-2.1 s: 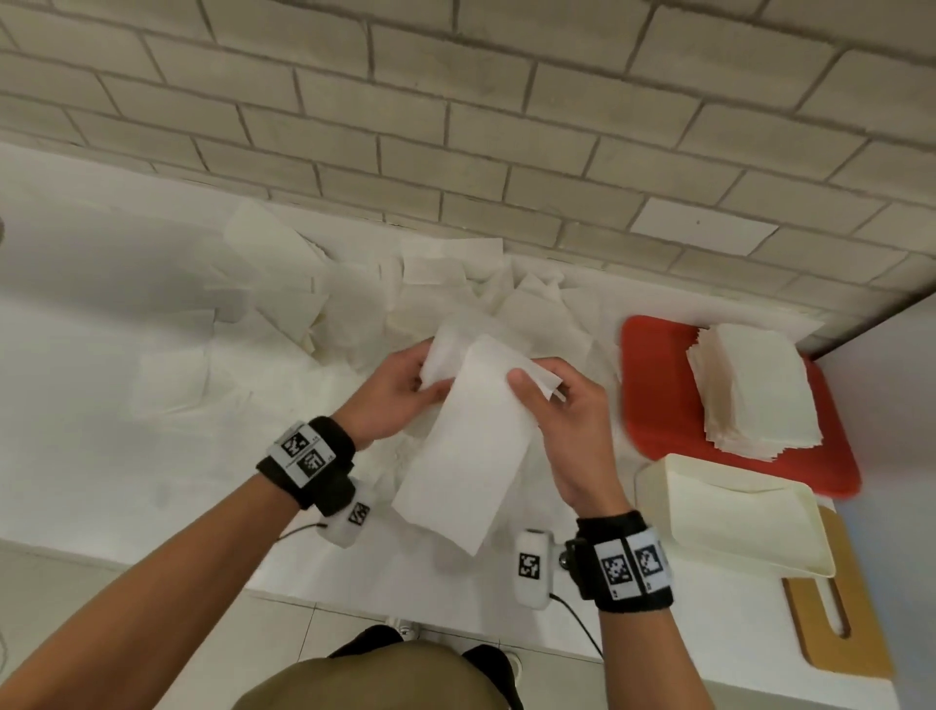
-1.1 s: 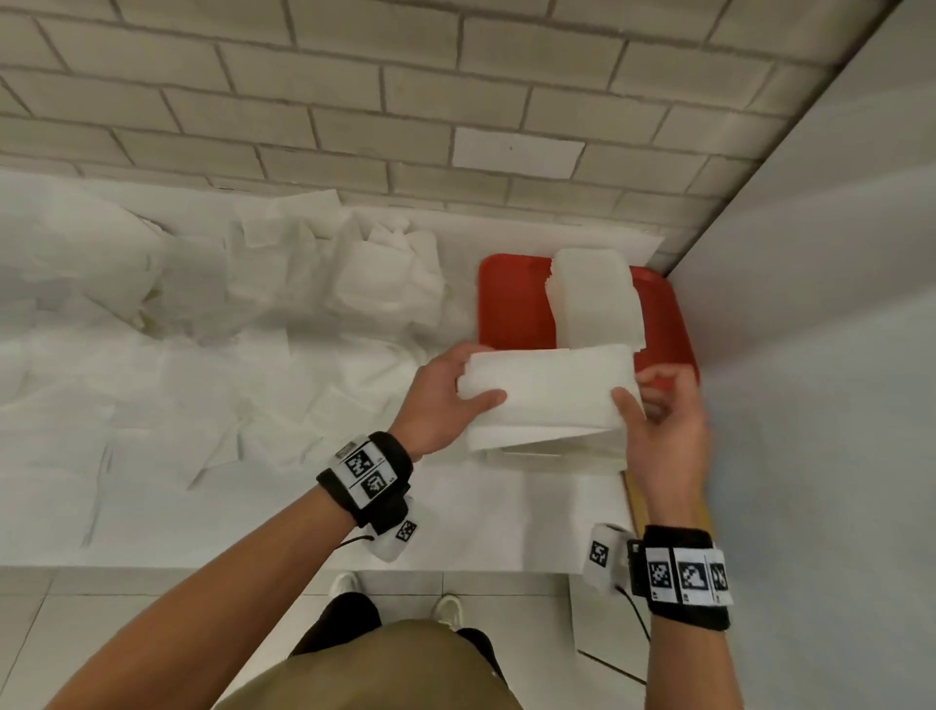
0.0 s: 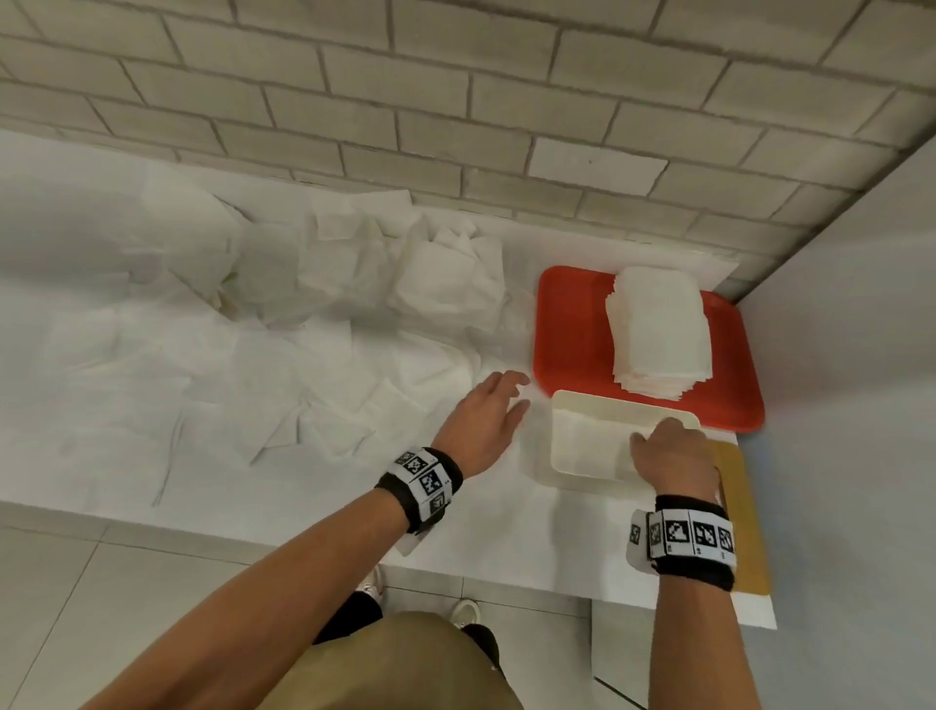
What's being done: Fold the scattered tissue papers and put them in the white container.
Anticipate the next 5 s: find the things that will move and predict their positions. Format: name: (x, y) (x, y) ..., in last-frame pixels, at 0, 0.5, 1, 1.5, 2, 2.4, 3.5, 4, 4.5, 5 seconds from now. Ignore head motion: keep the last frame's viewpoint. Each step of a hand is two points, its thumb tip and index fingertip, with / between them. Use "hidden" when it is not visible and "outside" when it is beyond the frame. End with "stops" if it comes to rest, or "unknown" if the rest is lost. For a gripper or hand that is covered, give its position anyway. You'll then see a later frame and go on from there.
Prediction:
white tissue paper: hidden (337, 356) (294, 309) (297, 371) (314, 377) (374, 368) (556, 473) (513, 466) (505, 448) (643, 421)
left hand: (521, 404)/(525, 385) (274, 388)/(269, 316) (274, 375)/(258, 372) (291, 342)/(302, 331) (236, 367)/(282, 345) (271, 365)/(261, 346) (562, 451)/(561, 442) (514, 366)/(493, 429) (542, 395)/(516, 425) (595, 419)/(594, 362)
right hand: (640, 434)/(659, 439) (358, 352)/(367, 357) (347, 303)/(354, 304) (292, 354)/(299, 341) (341, 358)/(353, 356) (411, 349)/(428, 352) (599, 399)/(561, 398) (510, 538)/(544, 423) (552, 427)/(540, 418) (702, 430)/(733, 405)

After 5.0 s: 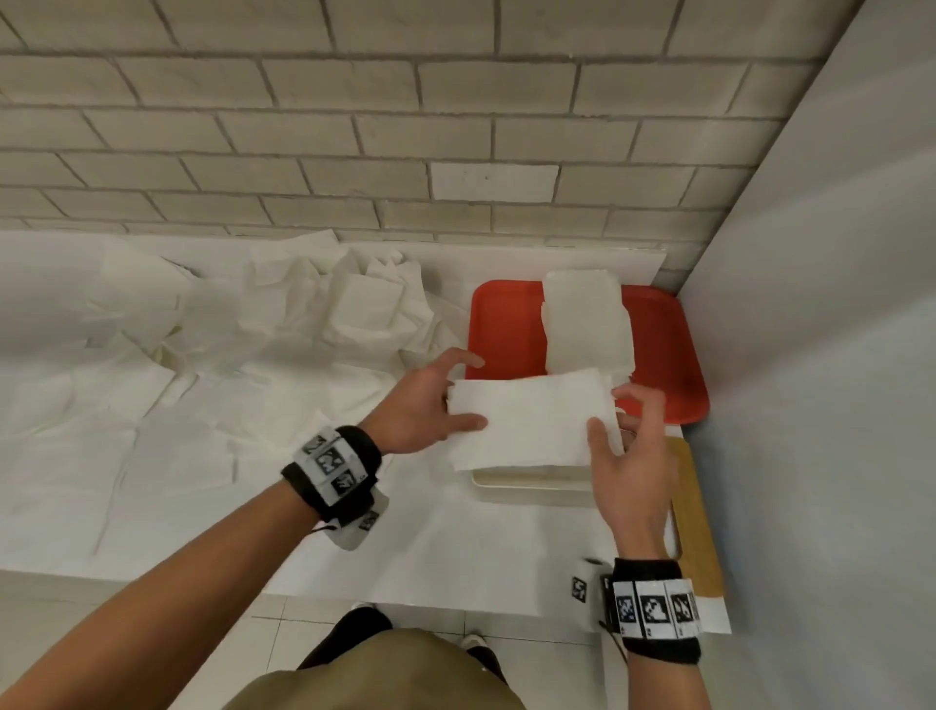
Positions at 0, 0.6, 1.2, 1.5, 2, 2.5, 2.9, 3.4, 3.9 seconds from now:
white tissue paper: (532, 420) (547, 452) (571, 456) stops
white tissue paper: hidden hidden (320, 414) (241, 351) (275, 414) (263, 429) (235, 423) (255, 429) (237, 427)
left hand: (487, 424)/(484, 366) (509, 449)/(501, 438) (274, 427)/(272, 410) (215, 353)/(210, 350) (241, 424)/(226, 389) (233, 434)/(243, 431) (176, 386)/(241, 414) (214, 417)/(214, 431) (196, 420)/(195, 394)
right hand: (597, 423)/(619, 393) (567, 452)/(585, 454) (377, 405)/(393, 359) (385, 393)/(390, 365) (353, 316)/(358, 315) (363, 377)/(376, 380) (219, 402)/(220, 389) (316, 385)/(327, 365) (339, 392)/(352, 386)

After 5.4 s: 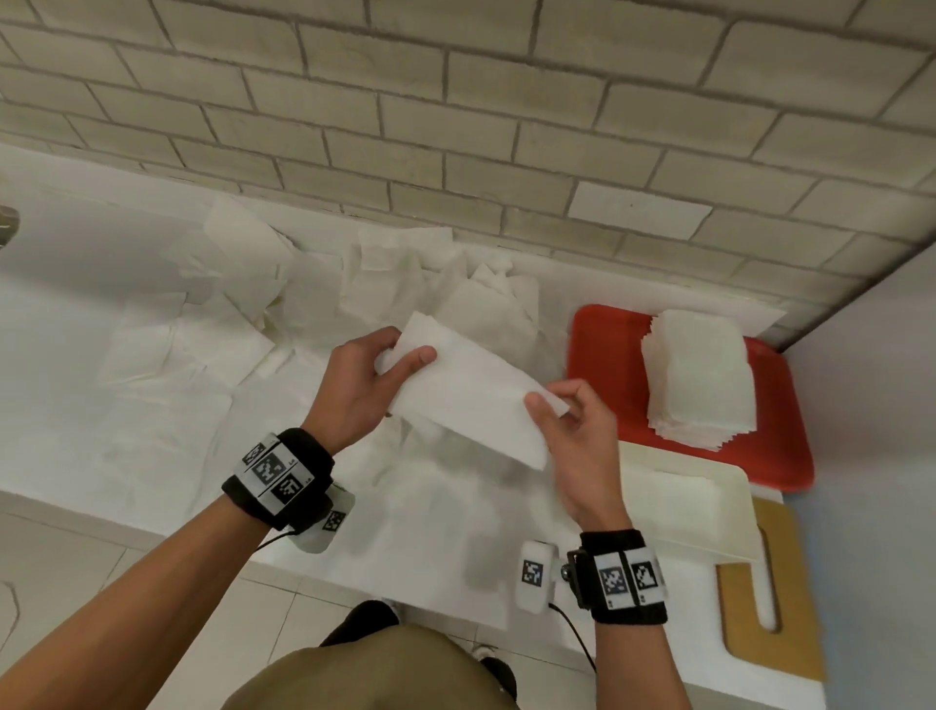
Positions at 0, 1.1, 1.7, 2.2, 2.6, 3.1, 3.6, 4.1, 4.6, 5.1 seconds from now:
white tissue paper: (472, 389) (612, 462) (671, 501) (665, 504) (665, 504) hidden hidden hidden hidden hidden
white tissue paper: hidden hidden (458, 439) (458, 439) (454, 434) (655, 486) hidden hidden hidden hidden
white tissue paper: hidden hidden (404, 448) (404, 448) (398, 429) (478, 402) (672, 496) (665, 500) stops
white tissue paper: hidden hidden hidden hidden hidden hidden hidden (494, 421) (494, 421) (460, 440)
white tissue paper: hidden hidden hidden hidden hidden hidden hidden (441, 438) (441, 438) (433, 399)
left hand: (429, 345)/(414, 363) (647, 440)/(633, 447) (629, 489)/(644, 456) (421, 439)/(380, 400) (388, 425)/(404, 397) (468, 378)/(464, 379) (685, 476)/(680, 466) (618, 476)/(620, 455) (399, 442)/(428, 390) (418, 413)/(422, 392)
right hand: (528, 399)/(540, 401) (619, 484)/(619, 427) (726, 508)/(760, 485) (503, 458)/(527, 445) (493, 445)/(512, 456) (715, 504)/(740, 492) (708, 471)/(753, 443) (723, 508)/(753, 487) (506, 434)/(523, 430) (440, 444)/(488, 388)

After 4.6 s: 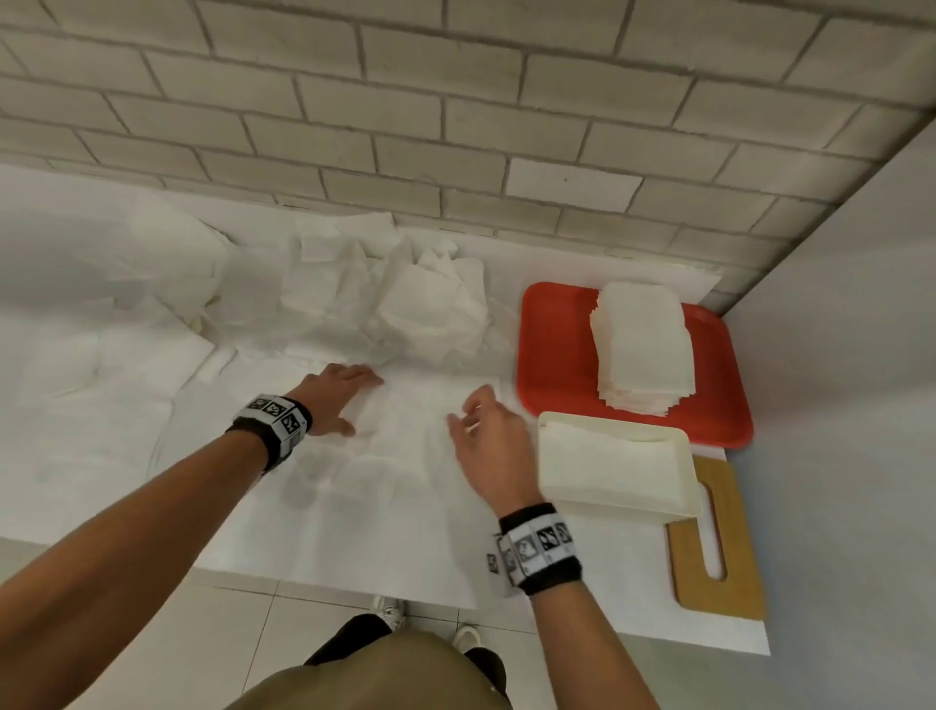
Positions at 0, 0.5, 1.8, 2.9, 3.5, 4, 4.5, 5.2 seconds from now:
white tissue paper: (439, 407) (409, 426) (609, 459) (605, 464) (601, 466) hidden hidden hidden
white tissue paper: (377, 417) (363, 387) (447, 389) (501, 460) (521, 447) (549, 449) (558, 446) (534, 435)
white tissue paper: hidden hidden hidden hidden (556, 390) (651, 441) (633, 468) (618, 470)
left hand: (350, 434)/(377, 379) (365, 403)/(367, 381) (455, 354)/(451, 356) (499, 445)/(483, 445) (519, 430)/(511, 421) (543, 434)/(545, 425) (552, 431)/(540, 425) (556, 390)/(563, 378)
right hand: (451, 416)/(468, 410) (386, 432)/(433, 372) (643, 475)/(636, 464) (646, 455)/(672, 431) (616, 417)/(617, 429) (612, 427)/(602, 410) (657, 453)/(670, 449) (656, 464)/(674, 462)

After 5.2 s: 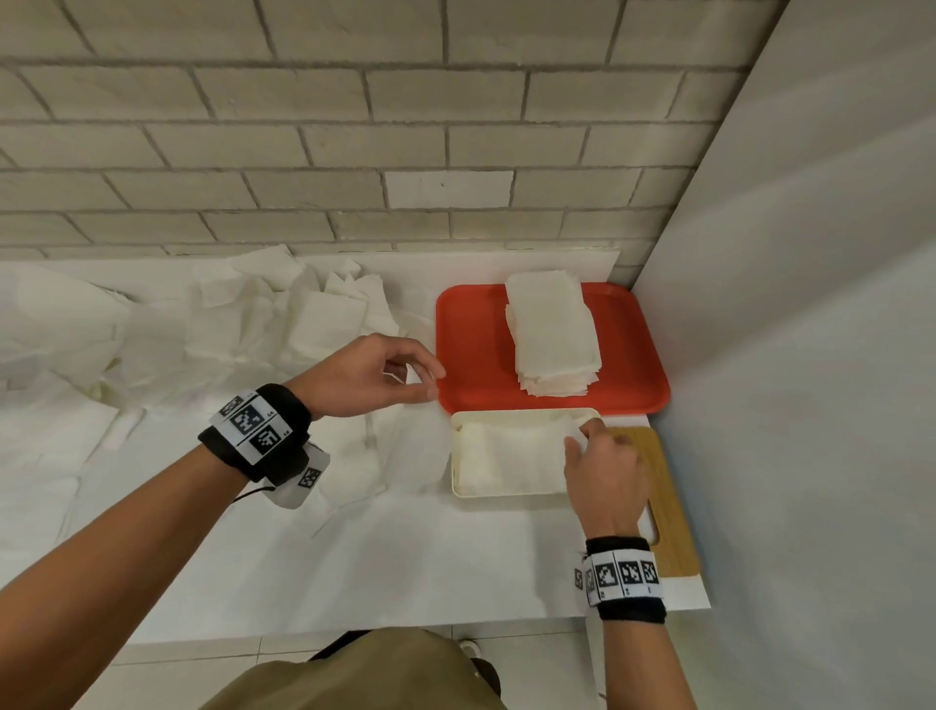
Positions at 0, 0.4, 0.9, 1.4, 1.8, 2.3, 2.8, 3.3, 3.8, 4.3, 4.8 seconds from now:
white tissue paper: (409, 439) (444, 445) (493, 424) (525, 455) (535, 456) stops
white tissue paper: (519, 457) (505, 469) (505, 469) hidden hidden hidden hidden hidden hidden hidden hidden
white tissue paper: hidden hidden hidden (328, 446) (328, 446) (296, 424) (275, 444) (266, 470) (268, 466) (251, 472) (264, 489)
left hand: (437, 390)/(444, 377) (460, 387)/(464, 377) (487, 392)/(472, 395) (487, 444)/(485, 419) (301, 433)/(354, 414) (302, 406)/(292, 399) (265, 398)/(255, 409) (266, 445)/(235, 434) (229, 427)/(281, 446) (252, 457)/(214, 414) (257, 457)/(271, 453)
right hand: (570, 443)/(587, 438) (491, 415)/(530, 390) (526, 416)/(538, 406) (570, 452)/(601, 421) (387, 450)/(395, 434) (353, 445)/(369, 409) (341, 399)/(328, 408) (270, 375)/(258, 364) (292, 475)/(295, 456) (362, 427)/(370, 412) (323, 357)/(327, 360)

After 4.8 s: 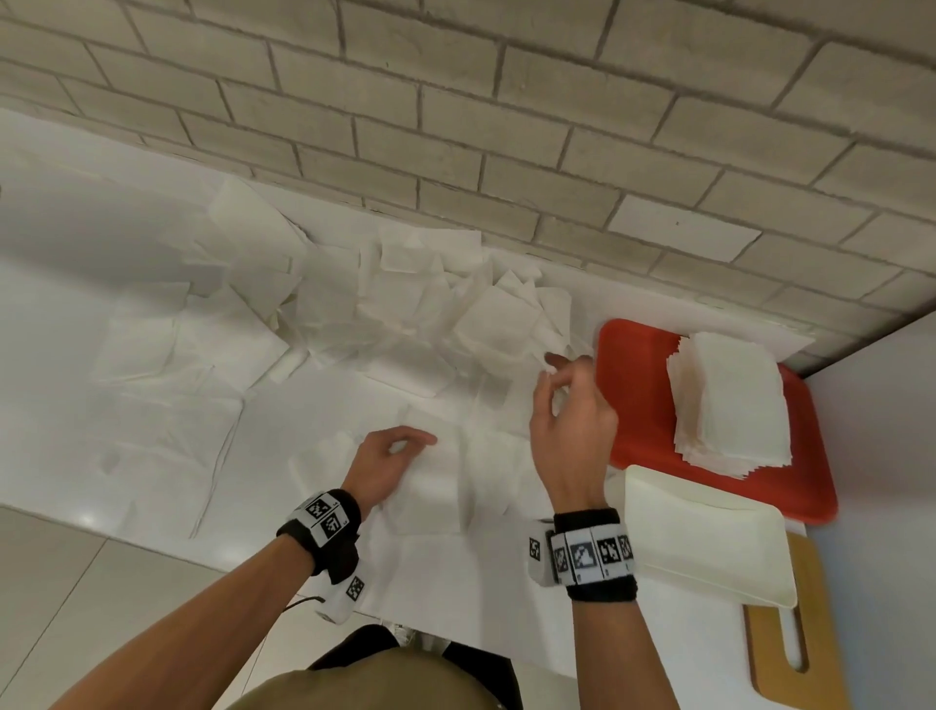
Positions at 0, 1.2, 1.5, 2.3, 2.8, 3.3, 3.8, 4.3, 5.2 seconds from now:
white tissue paper: (427, 480) (621, 489) (762, 531) (710, 541) stops
white tissue paper: hidden hidden (533, 467) (533, 467) (488, 438) (489, 427) (514, 423) (533, 429) (464, 433)
left hand: (420, 442)/(435, 444) (605, 431)/(595, 405) (680, 487)/(673, 419) (477, 472)/(448, 431) (446, 474)/(431, 428) (454, 446)/(441, 433) (460, 451)/(447, 429) (480, 431)/(482, 424) (447, 402)/(460, 413)
right hand: (549, 378)/(556, 384) (610, 525)/(637, 488) (799, 555)/(847, 541) (562, 439)/(579, 414) (520, 453)/(528, 454) (511, 465)/(524, 464) (555, 422)/(569, 421) (550, 410)/(554, 412) (519, 365)/(517, 378)

